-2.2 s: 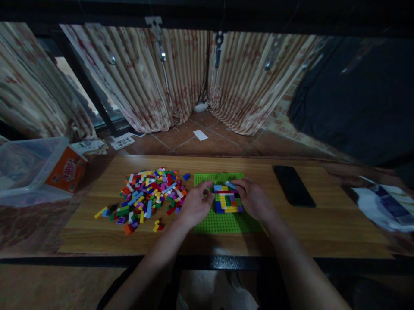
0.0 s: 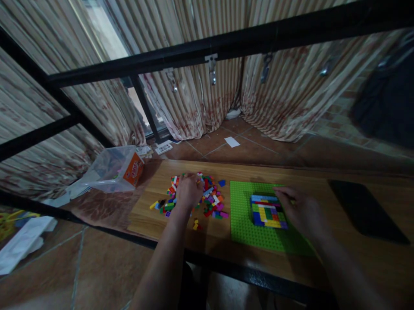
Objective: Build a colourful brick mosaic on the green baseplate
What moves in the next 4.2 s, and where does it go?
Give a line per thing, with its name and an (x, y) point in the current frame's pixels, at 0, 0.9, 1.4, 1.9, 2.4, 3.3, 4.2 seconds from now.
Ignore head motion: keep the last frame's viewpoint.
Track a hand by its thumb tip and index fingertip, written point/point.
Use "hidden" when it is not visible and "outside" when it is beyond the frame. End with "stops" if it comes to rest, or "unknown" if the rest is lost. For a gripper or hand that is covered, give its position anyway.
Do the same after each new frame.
red long brick: hidden (229, 180) (276, 199) (271, 198) (267, 199) (271, 201) (271, 201)
left hand: (200, 182)/(201, 181) (225, 183)/(226, 188) (255, 198)/(257, 200) (252, 200)/(256, 191) (259, 206)/(264, 194) (257, 208)/(263, 196) (201, 183)/(207, 183)
right hand: (278, 192)/(272, 191) (273, 191)/(264, 189) (283, 202)/(275, 199) (279, 199)/(272, 199) (271, 199)/(268, 198) (272, 197)/(270, 195) (287, 186)/(282, 188)

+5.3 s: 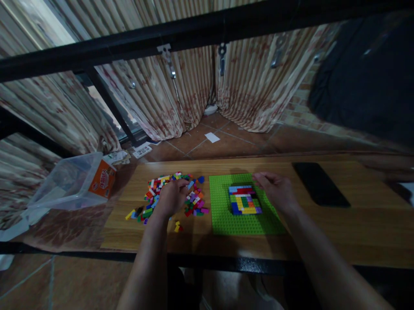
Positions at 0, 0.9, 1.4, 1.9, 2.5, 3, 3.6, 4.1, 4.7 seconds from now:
light blue narrow brick: hidden (208, 190) (253, 185) (254, 188) (255, 191) stops
left hand: (187, 188)/(192, 190) (202, 190)/(207, 187) (230, 193)/(232, 183) (230, 197)/(231, 187) (231, 198)/(233, 187) (231, 199)/(233, 188) (230, 199)/(231, 185) (223, 189)/(220, 197) (227, 245)/(224, 237)
right hand: (255, 175)/(251, 179) (242, 183)/(237, 181) (255, 189)/(253, 189) (256, 193)/(254, 190) (255, 189)/(253, 189) (253, 190)/(253, 188) (262, 181)/(258, 189) (276, 172)/(267, 179) (287, 189)/(281, 190)

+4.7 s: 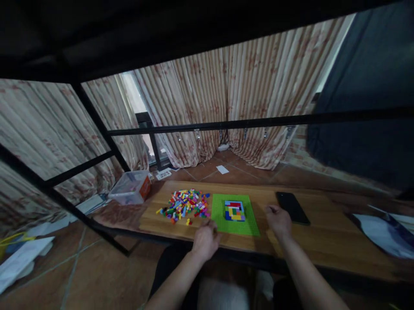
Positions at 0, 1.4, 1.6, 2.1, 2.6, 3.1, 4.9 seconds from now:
left hand: (219, 235)/(218, 231) (215, 263)/(217, 235) (216, 265)/(217, 235) (217, 266)/(216, 235) (214, 266)/(215, 237) (210, 259)/(214, 238) unknown
right hand: (265, 207)/(264, 210) (270, 235)/(264, 229) (270, 235)/(265, 229) (269, 237)/(265, 233) (269, 246)/(266, 240) (271, 246)/(266, 239) (265, 208)/(266, 211)

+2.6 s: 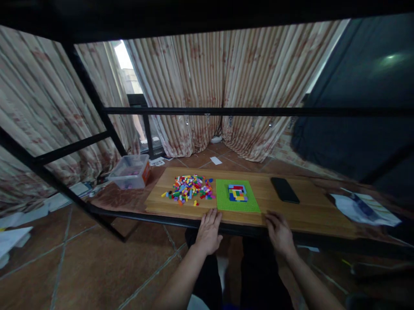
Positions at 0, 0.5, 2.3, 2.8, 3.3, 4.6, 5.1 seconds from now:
right hand: (268, 219)/(264, 215) (269, 219)/(264, 214) (264, 189)/(264, 192) (265, 192)/(263, 193) (242, 194)/(240, 194) (213, 184)/(209, 187) (222, 199)/(219, 201)

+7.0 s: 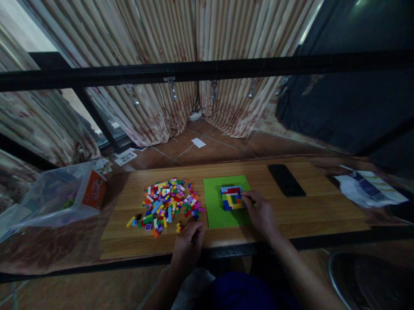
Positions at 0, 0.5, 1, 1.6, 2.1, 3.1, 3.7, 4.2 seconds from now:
left hand: (202, 231)/(205, 228) (201, 229)/(205, 227) (202, 229)/(205, 228) (202, 229)/(205, 227) (198, 235)/(202, 233) (137, 236)/(138, 229) (132, 229)/(136, 221) (191, 227)/(192, 222)
right hand: (243, 197)/(239, 197) (240, 189)/(237, 190) (240, 189)/(237, 187) (240, 188)/(239, 187) (260, 204)/(259, 201) (258, 207)/(257, 204) (257, 207)/(255, 204) (256, 205)/(252, 204)

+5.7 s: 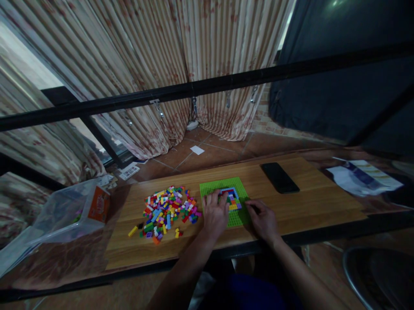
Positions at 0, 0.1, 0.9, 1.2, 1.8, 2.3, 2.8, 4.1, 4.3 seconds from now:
small dark green brick: hidden hidden hidden hidden hidden hidden hidden (223, 252) (217, 240)
small lime green brick: hidden hidden hidden hidden hidden hidden hidden (224, 243) (232, 225)
left hand: (227, 204)/(228, 194) (228, 204)/(228, 194) (225, 205)/(228, 195) (216, 202)/(217, 188) (152, 249)/(153, 241) (145, 237)/(146, 230) (145, 231)/(148, 228) (222, 244)/(223, 241) (216, 235)/(216, 232)
right hand: (248, 205)/(244, 205) (248, 206)/(244, 205) (248, 207)/(244, 206) (248, 207)/(244, 206) (248, 209)/(246, 207) (248, 210)/(247, 208) (247, 210)/(246, 208) (224, 245)/(220, 241) (236, 228)/(233, 221)

